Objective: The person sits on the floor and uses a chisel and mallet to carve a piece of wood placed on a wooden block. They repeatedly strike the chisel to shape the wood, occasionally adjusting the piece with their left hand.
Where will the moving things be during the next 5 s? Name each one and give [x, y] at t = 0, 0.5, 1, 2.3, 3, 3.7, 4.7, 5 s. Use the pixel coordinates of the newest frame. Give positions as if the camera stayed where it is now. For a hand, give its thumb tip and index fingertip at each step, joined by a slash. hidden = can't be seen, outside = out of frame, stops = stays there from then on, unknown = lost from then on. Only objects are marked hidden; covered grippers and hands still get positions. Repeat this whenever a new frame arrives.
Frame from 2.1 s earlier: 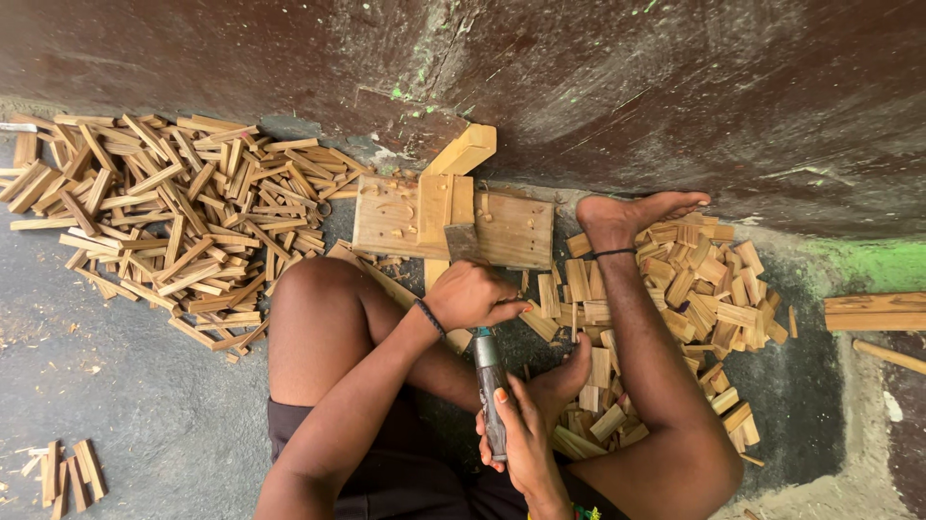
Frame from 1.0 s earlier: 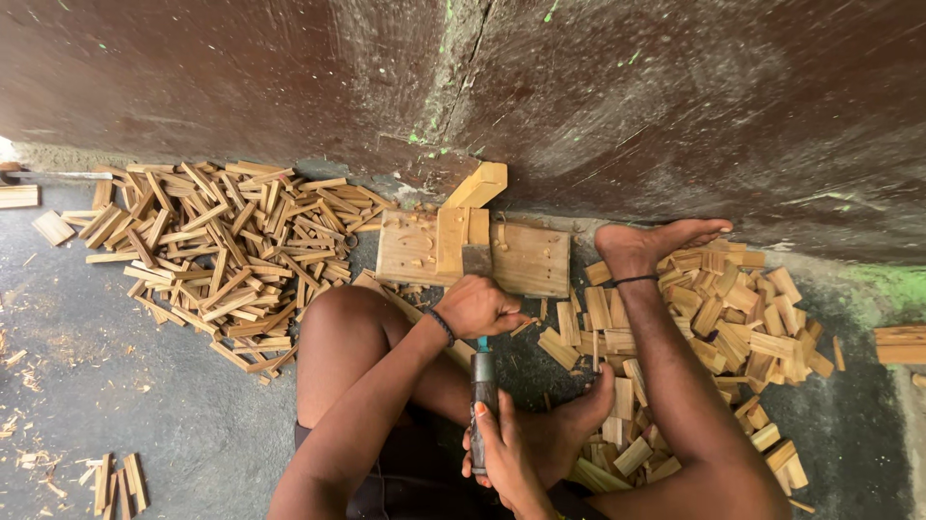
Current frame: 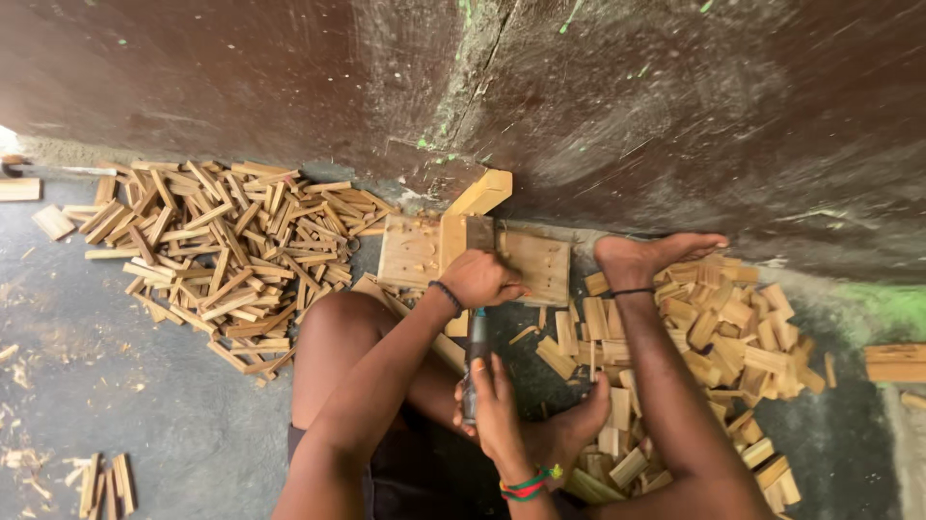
wide chisel with teal blade and dark handle: [479, 319] [504, 366] [493, 364] [482, 325] [519, 328] [550, 332] [537, 332] [538, 331]
left hand: [528, 292]/[517, 286] [552, 346]/[527, 343] [537, 336]/[509, 337] [531, 297]/[506, 295] [492, 272]/[475, 254] [303, 257]/[284, 265] [148, 412]/[126, 416] [222, 302]/[214, 292]
right hand: [482, 360]/[473, 359] [509, 419]/[503, 412] [497, 417]/[493, 412] [474, 365]/[475, 369] [499, 378]/[505, 370] [533, 377]/[529, 376] [508, 370]/[518, 362] [508, 369]/[519, 359]

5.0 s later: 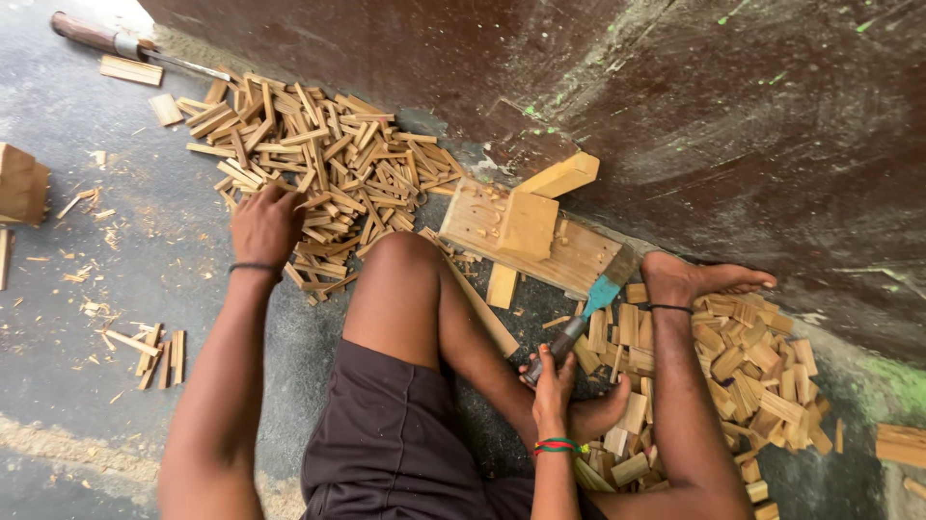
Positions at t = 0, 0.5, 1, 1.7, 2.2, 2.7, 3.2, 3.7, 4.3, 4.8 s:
left hand: [306, 209]/[301, 198] [327, 191]/[323, 186] [502, 223]/[521, 216] [527, 219]/[544, 215] [537, 238]/[543, 218] [539, 244]/[540, 215] [530, 234]/[531, 212] [539, 235]/[541, 220] [546, 239]/[541, 213] [546, 233]/[538, 210]

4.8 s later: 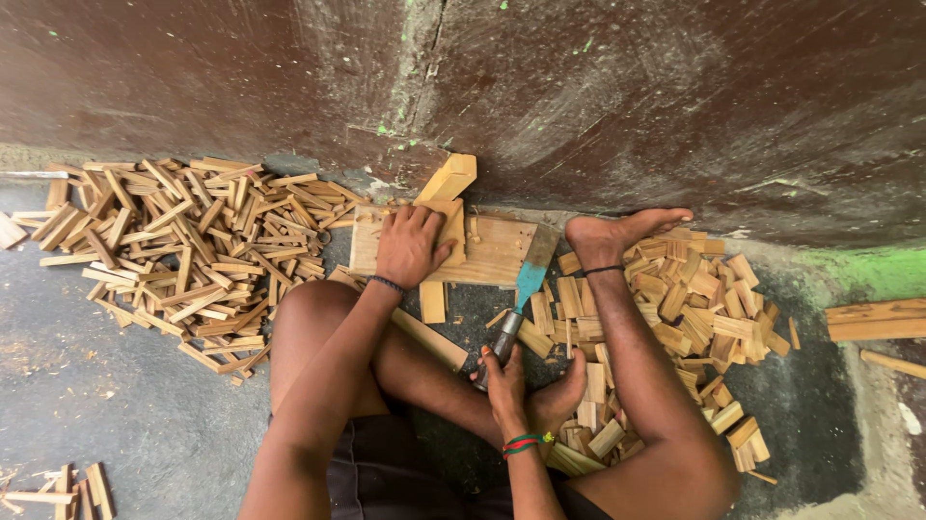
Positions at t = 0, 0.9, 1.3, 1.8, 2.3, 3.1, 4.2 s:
left hand: [453, 243]/[439, 221] [456, 221]/[439, 222] [440, 216]/[408, 202] [443, 253]/[431, 213] [450, 259]/[447, 230] [457, 223]/[437, 224] [458, 211]/[426, 221]
right hand: [484, 349]/[495, 343] [485, 346]/[495, 344] [497, 352]/[506, 343] [502, 357]/[519, 341] [498, 361]/[518, 340] [497, 354]/[507, 342] [504, 351]/[515, 343]

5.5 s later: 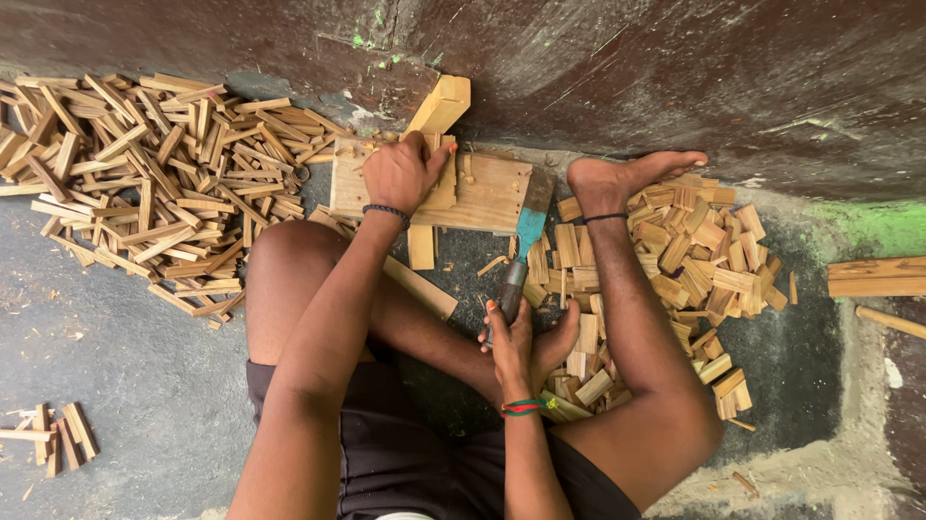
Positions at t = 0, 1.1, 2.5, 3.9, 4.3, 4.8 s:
wide chisel with teal blade and dark handle: [519, 263] [458, 316] [453, 306] [453, 308] [474, 307] [491, 304]
left hand: [450, 146]/[420, 159] [511, 308]/[485, 293] [506, 286]/[481, 281] [498, 277]/[485, 273] [463, 224]/[449, 220] [440, 205]/[424, 171]
right hand: [496, 306]/[496, 302] [459, 368]/[476, 333] [459, 352]/[469, 322] [454, 359]/[469, 328] [468, 357]/[488, 326] [477, 348]/[502, 322]

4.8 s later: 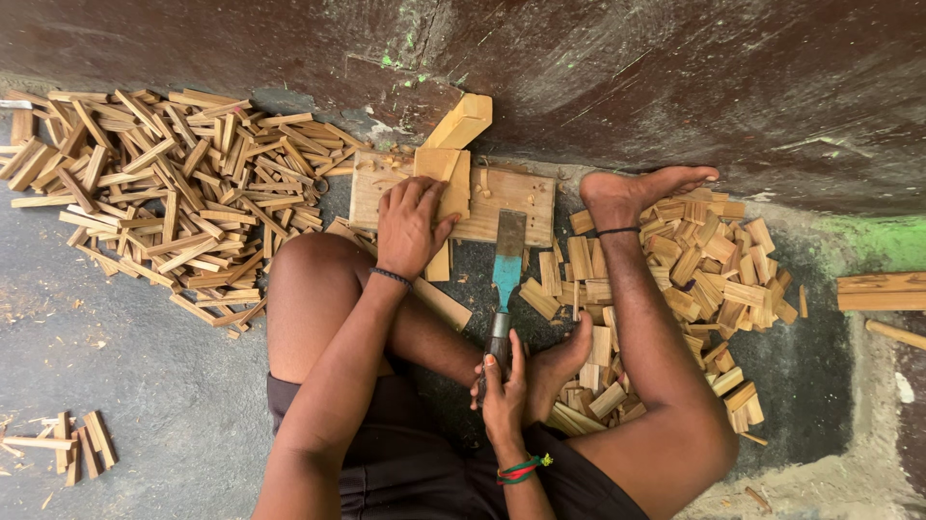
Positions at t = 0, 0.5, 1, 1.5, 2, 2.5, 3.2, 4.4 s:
wide chisel with teal blade and dark handle: [502, 313] [500, 312] [507, 312] [506, 314] [503, 311] [500, 311] [480, 313] [465, 313]
left hand: [456, 216]/[440, 182] [448, 203]/[430, 172] [451, 203]/[437, 181] [452, 222]/[440, 191] [461, 184]/[465, 169] [438, 192]/[431, 180] [449, 172]/[428, 175] [465, 174]/[433, 165]
right hand: [489, 358]/[513, 332] [480, 357]/[512, 329] [492, 360]/[522, 333] [491, 360]/[520, 333] [486, 359]/[516, 331] [478, 360]/[511, 332] [468, 366]/[496, 333] [464, 369]/[480, 337]

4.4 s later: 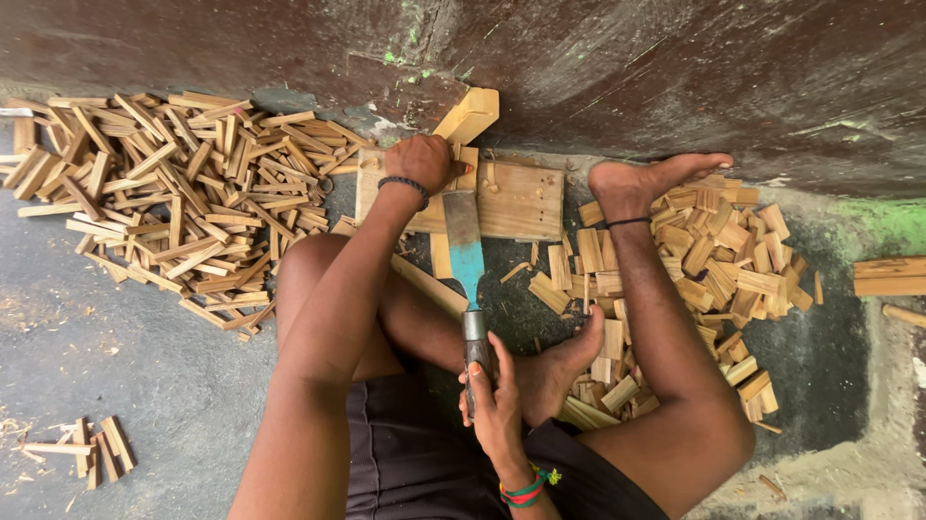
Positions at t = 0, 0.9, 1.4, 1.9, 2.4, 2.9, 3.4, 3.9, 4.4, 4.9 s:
wide chisel with teal blade and dark handle: [473, 311] [467, 308] [470, 306] [469, 301] [496, 289] [497, 284] [477, 271] [568, 325] [564, 327] [531, 323]
short tan wooden stick: [466, 169] [451, 151] [451, 151] [451, 151] [451, 151] [451, 151] [451, 151] [451, 151] hidden hidden
flat square wooden block: [440, 198] [440, 198] [440, 198] [440, 198] [440, 198] [440, 198] [440, 198] [485, 168] [448, 178] [450, 180]
left hand: [469, 170]/[436, 161] [513, 278]/[504, 253] [503, 250]/[485, 250] [499, 241]/[483, 248] [534, 235]/[512, 239] [535, 235]/[511, 232] [508, 217]/[491, 212] [556, 209]/[537, 162] [454, 233]/[458, 227] [450, 227]/[453, 223]
right hand: [473, 367]/[488, 334] [467, 362]/[482, 333] [462, 373]/[489, 333] [460, 368]/[489, 329] [478, 356]/[511, 321] [487, 353]/[509, 317] [477, 335]/[496, 299] [557, 373]/[575, 354] [553, 379]/[570, 357] [523, 376]/[542, 351]

